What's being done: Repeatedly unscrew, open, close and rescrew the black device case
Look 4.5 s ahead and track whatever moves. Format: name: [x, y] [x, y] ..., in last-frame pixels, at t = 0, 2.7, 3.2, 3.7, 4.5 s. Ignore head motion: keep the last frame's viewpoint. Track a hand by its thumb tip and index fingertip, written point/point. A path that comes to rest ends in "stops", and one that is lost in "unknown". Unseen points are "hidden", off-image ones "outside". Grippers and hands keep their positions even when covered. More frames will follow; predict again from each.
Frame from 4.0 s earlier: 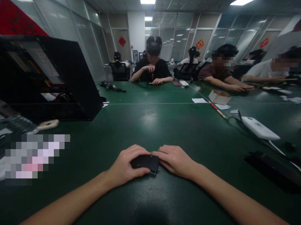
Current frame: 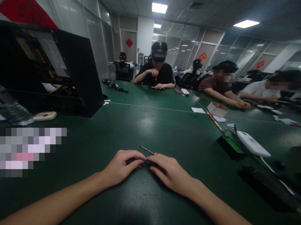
black case cover plate: [142, 161] [232, 142] stops
right hand: [152, 170]/[144, 162] [229, 144]/[231, 142] [231, 143]/[231, 143] [226, 144]/[229, 141] [228, 140]/[225, 136]

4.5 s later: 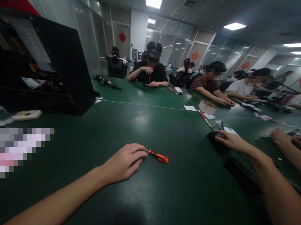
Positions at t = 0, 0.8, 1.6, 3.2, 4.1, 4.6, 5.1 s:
orange and black screwdriver: [154, 154] [154, 154] [154, 154] [154, 154] [154, 154] [163, 140] [169, 145]
closed black device case: [243, 175] [243, 175] [239, 168] [140, 171] [142, 169] [142, 167] [142, 165]
left hand: [139, 160]/[149, 157] [140, 161]/[148, 159] [138, 152]/[143, 150] [140, 178]/[149, 159] [140, 176]/[150, 160] [142, 173]/[151, 159] [142, 172]/[150, 157]
right hand: [215, 136]/[213, 133] [213, 130]/[214, 132] [230, 151]/[233, 148] unknown

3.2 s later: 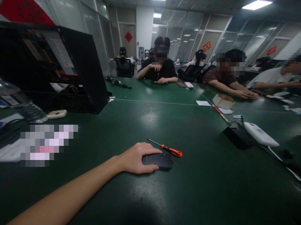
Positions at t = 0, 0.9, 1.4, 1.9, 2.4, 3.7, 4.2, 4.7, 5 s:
orange and black screwdriver: [166, 148] [166, 148] [178, 134] [186, 136] [178, 141] [174, 149] [175, 154] [163, 172] [159, 179]

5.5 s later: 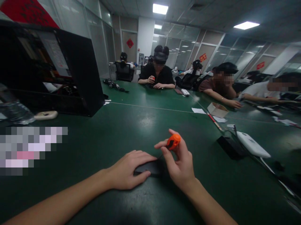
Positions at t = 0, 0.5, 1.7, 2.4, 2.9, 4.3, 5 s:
orange and black screwdriver: [170, 145] [168, 141] [170, 146] [173, 143] [175, 146] [162, 148] [159, 149]
right hand: [163, 149]/[168, 130] [161, 148]/[174, 126] [162, 146]/[163, 150] [166, 145]/[166, 139] [165, 144]/[165, 151] [157, 153]/[158, 140] [154, 156]/[153, 143]

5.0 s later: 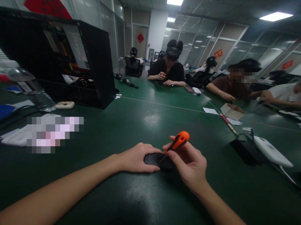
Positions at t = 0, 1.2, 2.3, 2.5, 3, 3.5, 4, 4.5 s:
orange and black screwdriver: [174, 146] [171, 151] [168, 154] [167, 147] [165, 146] [168, 152] [169, 154] [202, 146]
closed black device case: [159, 161] [159, 164] [153, 161] [160, 163] [161, 165] [159, 168] [155, 166] [162, 162]
left hand: [158, 172]/[164, 156] [162, 162]/[164, 165] [163, 163]/[160, 164] [162, 160]/[162, 167] [163, 158]/[163, 166] [163, 160]/[162, 168] [162, 160]/[164, 167] [166, 169]/[168, 154]
right hand: [169, 151]/[169, 139] [164, 156]/[165, 148] [159, 158]/[159, 154] [162, 156]/[162, 146] [164, 155]/[167, 142] [158, 158]/[156, 155] [159, 162]/[155, 154] [204, 139]/[208, 138]

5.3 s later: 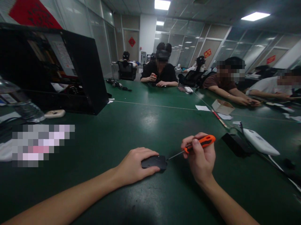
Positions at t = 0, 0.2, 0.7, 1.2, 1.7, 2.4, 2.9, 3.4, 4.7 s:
orange and black screwdriver: [191, 148] [188, 148] [186, 146] [183, 147] [179, 148] [168, 154] [165, 158] [160, 153] [160, 153]
closed black device case: [154, 163] [154, 163] [153, 163] [149, 157] [144, 149] [142, 149] [145, 152] stops
left hand: [158, 169]/[160, 156] [158, 169]/[159, 156] [156, 168]/[158, 156] [154, 162]/[153, 150] [148, 152]/[148, 143] [148, 152]/[148, 144] [150, 156]/[150, 147] stops
right hand: [192, 139]/[195, 138] [191, 139]/[193, 138] [187, 137]/[189, 140] [185, 137]/[188, 140] [176, 147]/[178, 148] [166, 154]/[166, 162] [160, 160]/[160, 161] [160, 156]/[157, 151] [162, 156]/[156, 150]

